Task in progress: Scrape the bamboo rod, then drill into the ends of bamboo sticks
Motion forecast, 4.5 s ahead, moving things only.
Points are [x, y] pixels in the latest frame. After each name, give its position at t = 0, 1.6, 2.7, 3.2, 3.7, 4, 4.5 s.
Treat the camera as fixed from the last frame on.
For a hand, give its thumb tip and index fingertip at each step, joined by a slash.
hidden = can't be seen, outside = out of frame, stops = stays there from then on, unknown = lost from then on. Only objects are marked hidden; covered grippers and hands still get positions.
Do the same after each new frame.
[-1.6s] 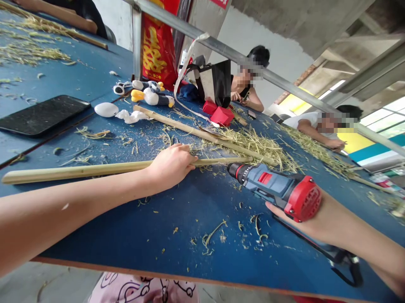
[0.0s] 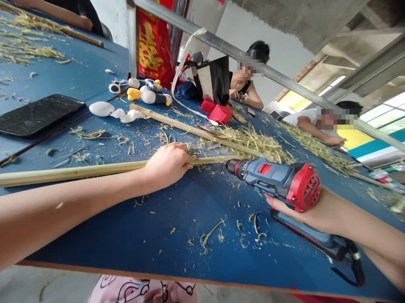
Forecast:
red and blue cordless drill: hidden hidden [274, 175] [330, 187] [310, 182] [303, 173] [321, 168]
pale green bamboo stick: [130, 167] [128, 167] [134, 165] [136, 164] stops

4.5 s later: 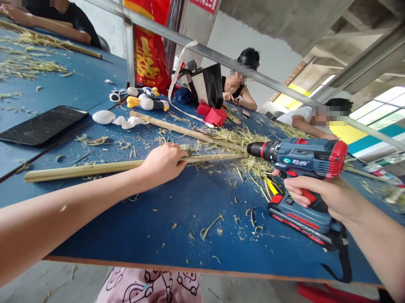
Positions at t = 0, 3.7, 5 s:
red and blue cordless drill: [305, 162] [277, 174] hidden
right hand: [281, 177]/[277, 178] [261, 190]/[274, 194] unknown

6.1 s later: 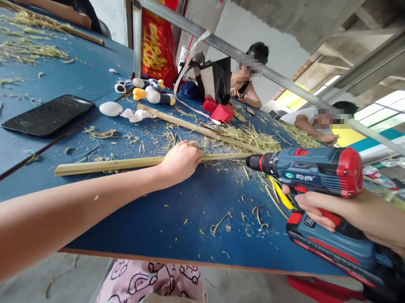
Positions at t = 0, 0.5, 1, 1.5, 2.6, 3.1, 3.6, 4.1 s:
red and blue cordless drill: [311, 173] [295, 162] [283, 159] [281, 159] [278, 156] stops
right hand: [291, 191]/[312, 205] [273, 180]/[304, 201] [264, 178]/[286, 192] [263, 181]/[284, 192] [261, 181]/[288, 189] [259, 183]/[282, 188] [260, 181]/[286, 188] [260, 182]/[285, 188]

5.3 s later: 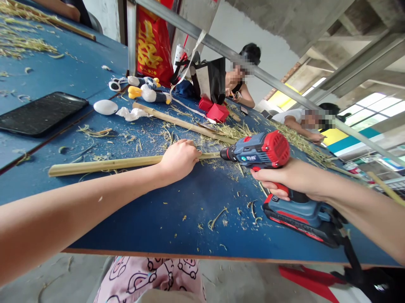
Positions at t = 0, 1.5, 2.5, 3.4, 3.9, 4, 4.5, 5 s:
red and blue cordless drill: [261, 153] [281, 159] [330, 160] [330, 160] [331, 160] [332, 161] [331, 160] [328, 159]
pale green bamboo stick: [147, 161] [155, 160] [156, 140] [158, 149] [155, 149] [161, 148] [166, 146] [168, 148]
left hand: [197, 158]/[198, 157] [197, 157]/[198, 155] [184, 144]/[193, 142] [187, 152]/[188, 144] [185, 150]/[187, 147] [190, 151]/[191, 145] [192, 147]/[197, 139] [189, 148]/[190, 145]
right hand: [252, 180]/[271, 182] [267, 179]/[285, 190] [296, 163]/[290, 162] stops

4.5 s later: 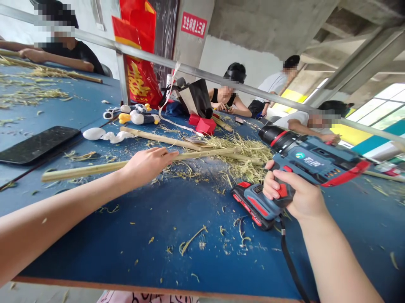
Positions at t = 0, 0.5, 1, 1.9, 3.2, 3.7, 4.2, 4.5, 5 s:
red and blue cordless drill: [305, 161] [303, 160] [299, 155] [240, 156] [238, 161] stops
left hand: [170, 161]/[177, 153] [168, 162]/[171, 159] [172, 163]/[174, 160] stops
right hand: [271, 169]/[268, 168] [272, 169]/[268, 167] [269, 168]/[265, 168] [230, 179]/[234, 178] [227, 180]/[236, 185] [226, 182]/[242, 187] stops

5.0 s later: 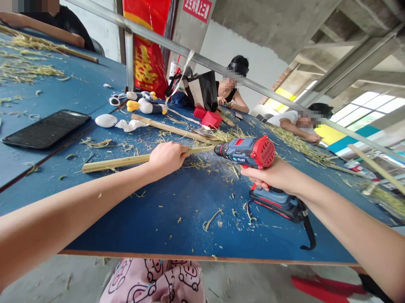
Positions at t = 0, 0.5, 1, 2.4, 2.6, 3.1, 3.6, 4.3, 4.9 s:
right hand: [238, 172]/[255, 178] [239, 172]/[252, 177] [239, 173]/[255, 177] [239, 174]/[251, 174] [239, 174]/[251, 174] [237, 173]/[252, 176] [236, 173]/[253, 177] [234, 172]/[244, 173] [235, 173]/[246, 174]

